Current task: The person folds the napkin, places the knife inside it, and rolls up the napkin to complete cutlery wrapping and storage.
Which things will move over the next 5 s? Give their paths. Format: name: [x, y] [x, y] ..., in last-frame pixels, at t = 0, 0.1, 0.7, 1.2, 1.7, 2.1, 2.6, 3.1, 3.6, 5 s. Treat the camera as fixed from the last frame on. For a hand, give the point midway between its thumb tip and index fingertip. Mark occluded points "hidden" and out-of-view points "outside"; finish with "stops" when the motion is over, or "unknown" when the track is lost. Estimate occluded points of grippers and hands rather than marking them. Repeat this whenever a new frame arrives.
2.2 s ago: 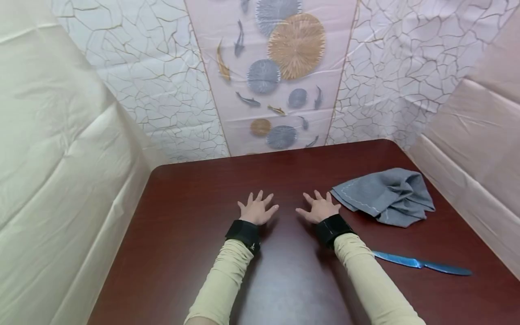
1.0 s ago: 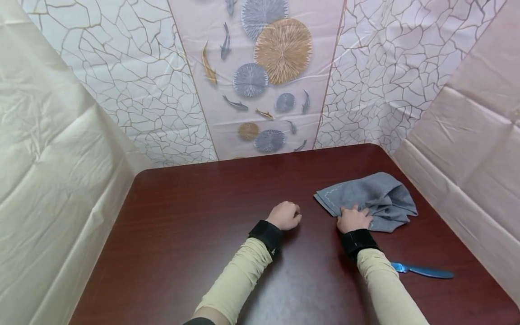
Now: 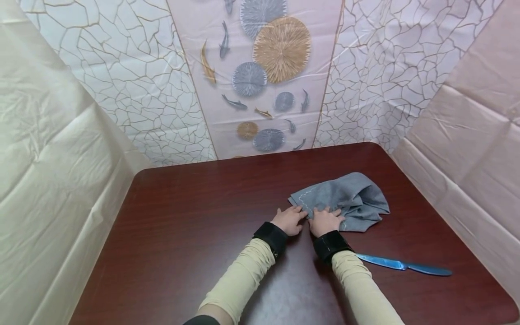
gray cloth napkin: [344, 200] [343, 200] [334, 200] [322, 200] [310, 202] [300, 203] [289, 204] [279, 205] [269, 206] [267, 207]
left hand: [310, 218] [308, 218] [300, 219] [289, 219] [275, 220] [265, 220] [254, 220] [241, 219] [232, 217] [238, 208]
right hand: [317, 212] [315, 213] [306, 215] [294, 217] [282, 220] [273, 224] [261, 227] [249, 229] [239, 231] [285, 242]

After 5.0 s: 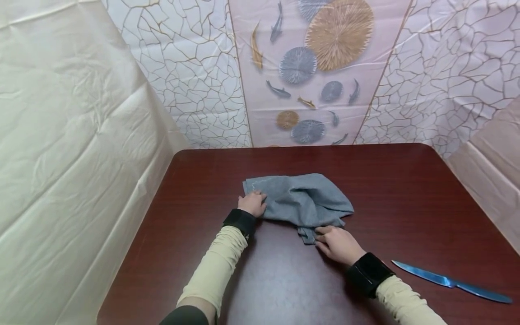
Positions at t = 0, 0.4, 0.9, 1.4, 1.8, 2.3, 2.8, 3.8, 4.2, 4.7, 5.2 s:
gray cloth napkin: [304, 202] [305, 205] [305, 211] [304, 208] [306, 204] [306, 205] [301, 208] [316, 209] [324, 210] [329, 214] [331, 216]
left hand: [272, 199] [271, 198] [272, 197] [268, 194] [249, 199] [247, 200] [251, 202] [250, 203] [249, 203] [248, 203] [242, 197]
right hand: [320, 240] [329, 249] [332, 263] [284, 214] [264, 207] [270, 203] [299, 195] [368, 202] [389, 209] [406, 215] [417, 219]

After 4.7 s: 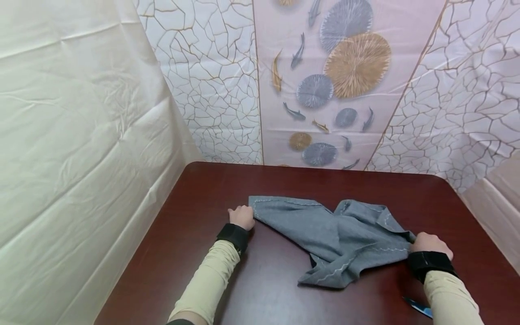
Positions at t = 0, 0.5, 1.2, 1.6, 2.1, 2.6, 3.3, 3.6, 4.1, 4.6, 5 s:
gray cloth napkin: [338, 237] [340, 239] [339, 239] [337, 237] [335, 238] [329, 241] [318, 243] stops
left hand: [256, 218] [251, 212] [251, 212] [300, 241] [308, 260] [299, 263] [277, 256] [272, 254] [271, 242] [279, 221] [278, 223]
right hand: [419, 245] [430, 251] [428, 239] [355, 214] [346, 218] unknown

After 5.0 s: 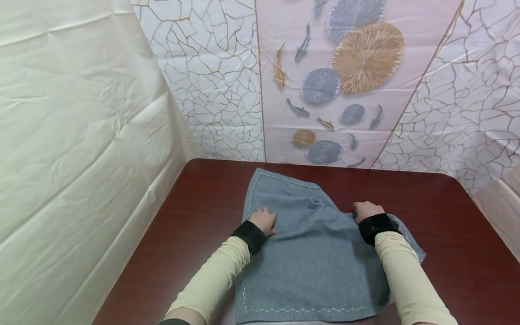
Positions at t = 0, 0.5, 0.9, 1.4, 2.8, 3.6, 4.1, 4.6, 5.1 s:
gray cloth napkin: [318, 247] [320, 246] [321, 243] [321, 242] [323, 243] [325, 243] stops
right hand: [361, 215] [381, 209] [397, 200] [390, 196] [385, 198] [383, 202] [381, 198] unknown

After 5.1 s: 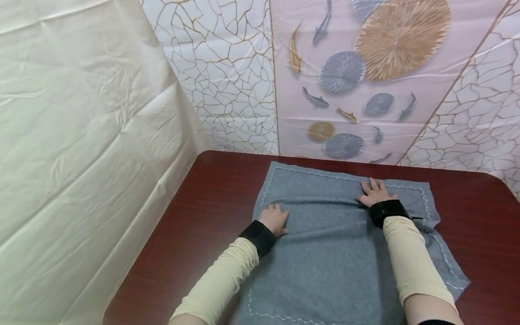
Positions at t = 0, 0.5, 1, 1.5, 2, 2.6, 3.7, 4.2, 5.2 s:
gray cloth napkin: [345, 245] [337, 242] [343, 245] [345, 248] [341, 250] [336, 252] [335, 249] [332, 250] [336, 253]
left hand: [292, 223] [294, 219] [293, 243] [288, 249] [285, 251] [279, 255] stops
right hand: [364, 189] [387, 210] [428, 283] [439, 307] [433, 281] [403, 268] [343, 212] [384, 260] unknown

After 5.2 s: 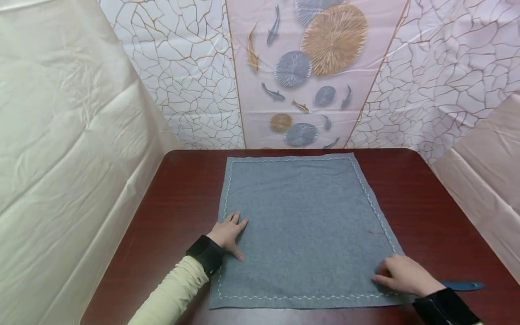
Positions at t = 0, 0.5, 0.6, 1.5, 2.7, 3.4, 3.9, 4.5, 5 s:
left hand: [251, 237] [249, 233] [247, 231] [243, 227] [257, 248] [266, 252] [268, 250] stops

